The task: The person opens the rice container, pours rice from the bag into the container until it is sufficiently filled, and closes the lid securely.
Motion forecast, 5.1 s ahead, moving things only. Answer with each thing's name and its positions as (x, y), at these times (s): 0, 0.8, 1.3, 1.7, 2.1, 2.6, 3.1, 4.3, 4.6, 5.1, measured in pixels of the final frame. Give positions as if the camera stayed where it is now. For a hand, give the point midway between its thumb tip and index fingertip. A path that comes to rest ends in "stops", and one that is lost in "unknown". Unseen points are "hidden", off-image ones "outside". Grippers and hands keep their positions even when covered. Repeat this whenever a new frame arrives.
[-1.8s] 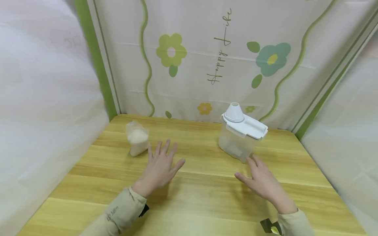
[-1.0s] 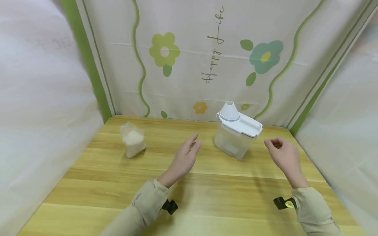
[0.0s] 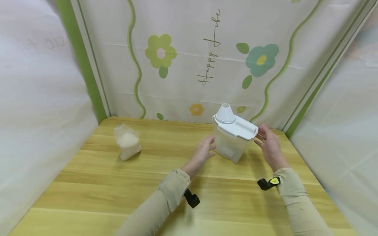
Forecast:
translucent rice container with white lid: (234, 134) (233, 136) (230, 138) (228, 139) (227, 139) (223, 142) (215, 149) (193, 161) stops
left hand: (215, 136) (222, 137) (224, 137) (223, 139) (221, 140) (214, 142) (205, 149) (179, 165) (181, 163) (181, 162)
right hand: (261, 127) (254, 132) (251, 137) (248, 139) (247, 140) (240, 146) (233, 154) (210, 170) stops

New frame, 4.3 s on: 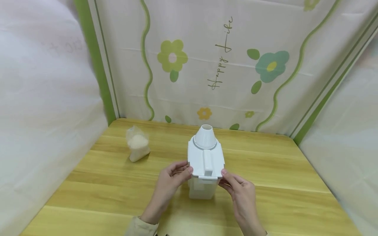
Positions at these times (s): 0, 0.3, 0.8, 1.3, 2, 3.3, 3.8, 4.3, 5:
left hand: (191, 167) (192, 166) (192, 164) (192, 164) (191, 163) (192, 149) stops
right hand: (221, 173) (222, 172) (223, 172) (223, 172) (223, 171) (214, 154) (216, 154) stops

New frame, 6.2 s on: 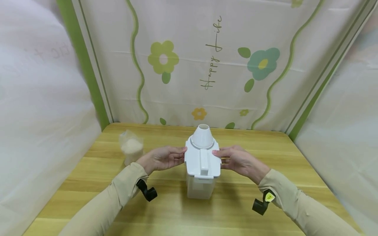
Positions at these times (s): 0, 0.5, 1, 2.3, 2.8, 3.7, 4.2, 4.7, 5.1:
left hand: (187, 151) (187, 151) (186, 151) (186, 149) (188, 153) (195, 169) stops

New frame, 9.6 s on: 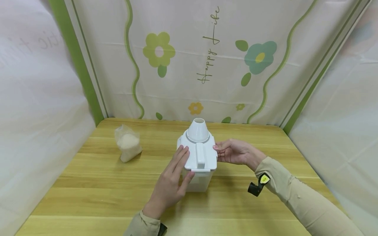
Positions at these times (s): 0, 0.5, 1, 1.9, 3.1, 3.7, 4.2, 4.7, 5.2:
right hand: (212, 148) (214, 148) (213, 148) (215, 147) (214, 147) (215, 148) (215, 148) (217, 151) (212, 162)

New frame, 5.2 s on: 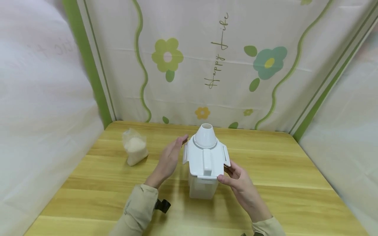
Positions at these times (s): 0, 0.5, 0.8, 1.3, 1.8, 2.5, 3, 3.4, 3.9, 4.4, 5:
left hand: (184, 138) (188, 136) (190, 135) (185, 136) (179, 144) (177, 141) (175, 150) (175, 158) (176, 162) stops
right hand: (219, 168) (218, 170) (219, 170) (225, 168) (229, 166) (226, 168) (231, 164) (229, 160) stops

